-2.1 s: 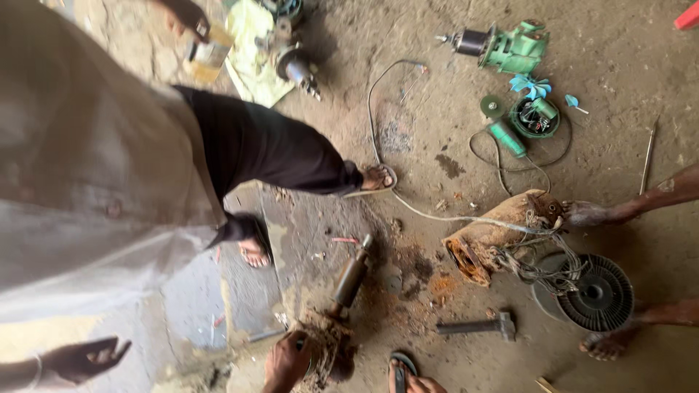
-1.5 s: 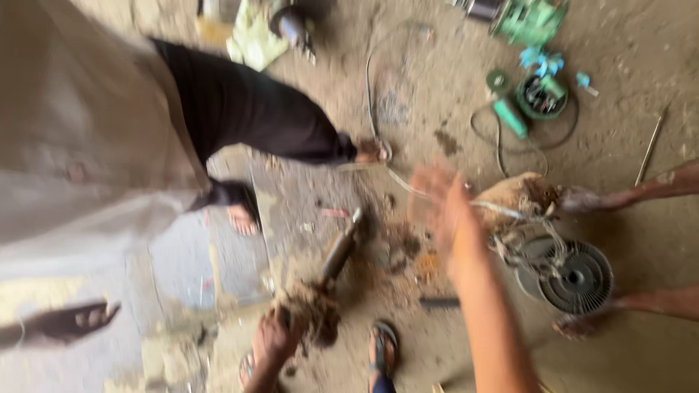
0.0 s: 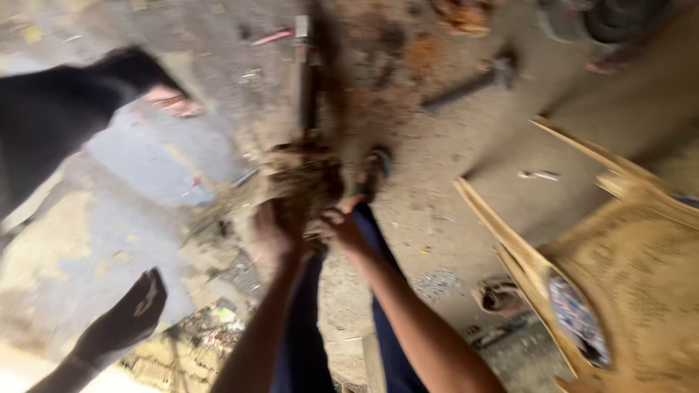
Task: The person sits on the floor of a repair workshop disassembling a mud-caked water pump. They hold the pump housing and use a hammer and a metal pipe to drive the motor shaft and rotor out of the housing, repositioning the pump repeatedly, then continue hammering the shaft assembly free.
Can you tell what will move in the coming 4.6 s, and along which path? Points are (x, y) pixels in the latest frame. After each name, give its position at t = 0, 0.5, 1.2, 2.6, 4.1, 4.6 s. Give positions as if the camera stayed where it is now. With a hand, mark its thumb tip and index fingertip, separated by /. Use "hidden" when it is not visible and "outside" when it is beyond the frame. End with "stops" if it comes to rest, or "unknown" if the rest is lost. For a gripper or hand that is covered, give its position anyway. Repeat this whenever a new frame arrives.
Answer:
mud-caked water pump housing with rotor shaft: (304, 181) (301, 179) (297, 183) (289, 182) hidden (302, 177)
metal chisel: (246, 178) (246, 178) (246, 178) (246, 178) (246, 179) (266, 177)
left hand: (301, 204)/(287, 205) (273, 205)/(267, 205) (320, 208)/(316, 200) (245, 236)/(246, 234) (269, 172)/(268, 174) (274, 180)/(274, 180)
right hand: (312, 211)/(311, 204) (339, 206)/(338, 213) (340, 200)/(333, 205) (344, 177)/(350, 178) unknown

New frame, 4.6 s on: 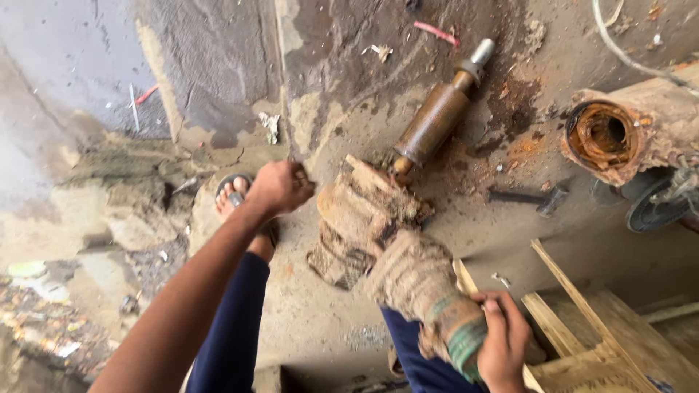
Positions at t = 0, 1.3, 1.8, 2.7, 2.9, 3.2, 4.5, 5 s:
mud-caked water pump housing with rotor shaft: (374, 216) (388, 225) (384, 219) (390, 224) (400, 220) (412, 228) (412, 220) (376, 218)
metal chisel: (300, 178) (345, 149) (316, 142) (405, 272) (389, 268) (352, 271) (362, 289) (409, 257)
dark-handled hammer: (530, 199) (530, 199) (530, 199) (530, 199) (530, 199) (530, 199) (497, 225) (446, 216)
left hand: (310, 188)/(303, 185) (355, 153)/(338, 162) (334, 159)/(326, 176) (433, 270)/(402, 283) (420, 264)/(387, 268) (386, 271)/(341, 256) (390, 282)/(371, 290) (416, 268)/(398, 274)
right hand: (492, 303)/(476, 300) (488, 298)/(471, 296) (478, 292)/(465, 290) (459, 276)/(453, 277) (444, 272)/(437, 273) (488, 226)/(472, 237) (475, 235)/(472, 235) (426, 233)/(422, 233)

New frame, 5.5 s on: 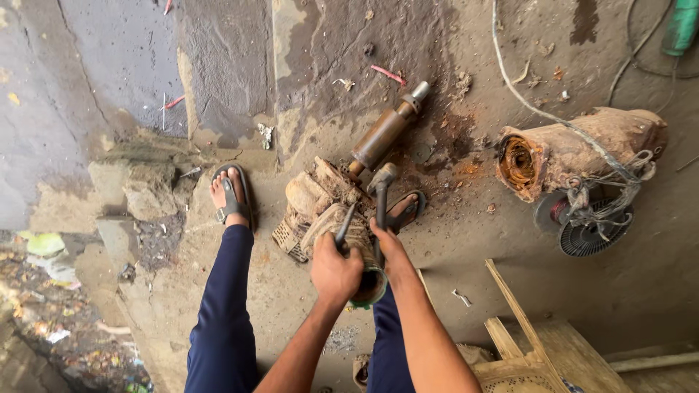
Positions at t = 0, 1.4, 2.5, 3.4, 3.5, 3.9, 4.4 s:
metal chisel: (344, 227) (299, 217) (312, 198) (303, 196) (302, 198) (302, 205) (310, 215)
left hand: (354, 246)/(340, 247) (311, 224)/(307, 223) (315, 215)/(315, 201) (314, 199)/(298, 204) (313, 202)/(297, 206) (311, 210)/(299, 214) (319, 221)/(310, 224)
right hand: (371, 216)/(367, 218) (364, 219)/(365, 222) (363, 219)/(347, 221) (369, 222)/(351, 230) (369, 224)/(350, 233) (370, 230)/(355, 238) (379, 232)/(360, 236)

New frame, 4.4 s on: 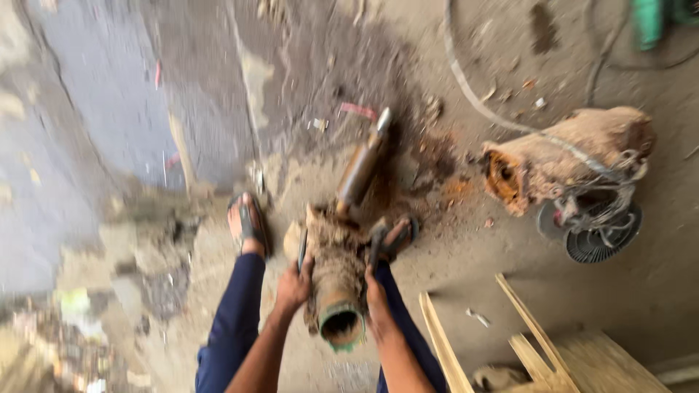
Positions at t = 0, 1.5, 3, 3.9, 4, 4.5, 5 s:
mud-caked water pump housing with rotor shaft: (333, 245) (331, 206) (342, 176) outside outside outside outside
metal chisel: (301, 251) (288, 217) (317, 187) (374, 10) outside outside outside
dark-handled hammer: (376, 247) (371, 219) (405, 157) outside outside outside outside
left hand: (310, 257)/(304, 259) (305, 214)/(300, 235) (326, 184)/(322, 202) unknown
right hand: (369, 262)/(353, 267) (350, 229)/(347, 243) (407, 171)/(382, 179) outside outside outside outside

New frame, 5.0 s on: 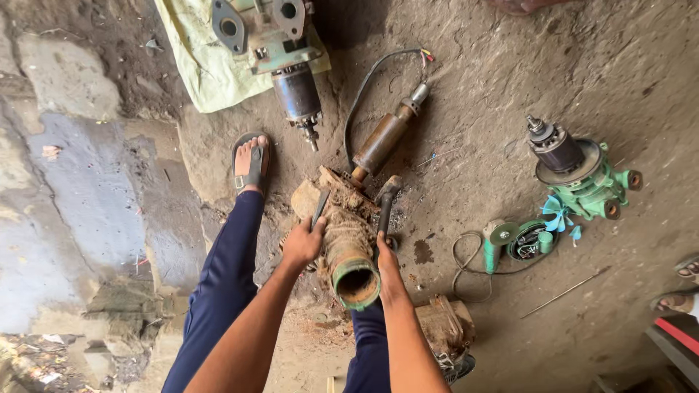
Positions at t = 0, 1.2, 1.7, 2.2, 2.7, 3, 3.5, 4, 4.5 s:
mud-caked water pump housing with rotor shaft: (342, 213) (339, 208) (338, 204) (334, 203) (334, 204) (332, 204) (329, 207) (335, 210) (335, 217)
metal chisel: (319, 210) (322, 201) (327, 203) (324, 204) (324, 208) (316, 210) (296, 220) (309, 224) (300, 238)
dark-handled hammer: (386, 213) (377, 223) (375, 211) (362, 194) (362, 195) (364, 200) (362, 200) (363, 202) (367, 204)
left hand: (324, 217)/(315, 219) (331, 209)/(326, 209) (334, 209)/(327, 210) (331, 210)/(325, 209) (333, 214)/(320, 213) (330, 217)/(314, 224) (311, 222)/(310, 239) (320, 223)/(320, 241) (316, 232)/(319, 247)
right hand: (379, 229)/(373, 234) (367, 241)/(381, 251) (373, 235)/(373, 240) (359, 214)/(363, 214) (351, 204)/(356, 214) (343, 203)/(351, 217) (341, 203)/(349, 220) (343, 207)/(353, 224) (345, 207)/(354, 222)

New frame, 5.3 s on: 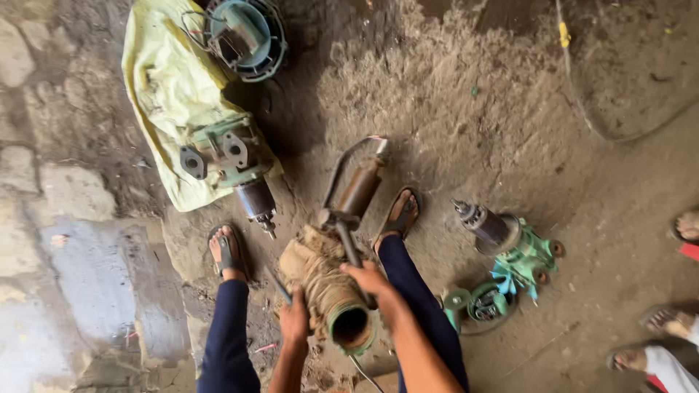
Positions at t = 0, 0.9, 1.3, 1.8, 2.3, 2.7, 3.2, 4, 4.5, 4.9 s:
mud-caked water pump housing with rotor shaft: (320, 265) (375, 161) (382, 153) (374, 146) (373, 151) (385, 124) (419, 55) (423, 45) (431, 41) (422, 44)
metal chisel: (280, 287) (331, 158) (339, 147) (354, 140) (349, 151) (356, 111) (399, 45) (412, 40) (403, 20) (406, 29)
dark-handled hammer: (351, 249) (421, 161) (428, 148) (415, 132) (416, 140) (429, 126) (458, 84) (466, 60) (462, 73) (460, 65)
left hand: (298, 284)/(306, 302) (352, 164)/(340, 177) (359, 148)/(345, 161) (367, 145)/(346, 153) (361, 158)/(349, 167) (373, 120)/(356, 133) (407, 61)/(387, 59) (426, 51)/(406, 49) (425, 29)/(400, 46) (424, 41)/(395, 52)
right hand: (333, 255)/(342, 261) (405, 153)/(397, 173) (407, 141)/(405, 161) (403, 138)/(385, 150) (404, 146)/(388, 157) (419, 126)/(412, 127) (447, 87)/(423, 92) (455, 64)/(432, 62) (455, 61)/(434, 69) (447, 63)/(422, 65)

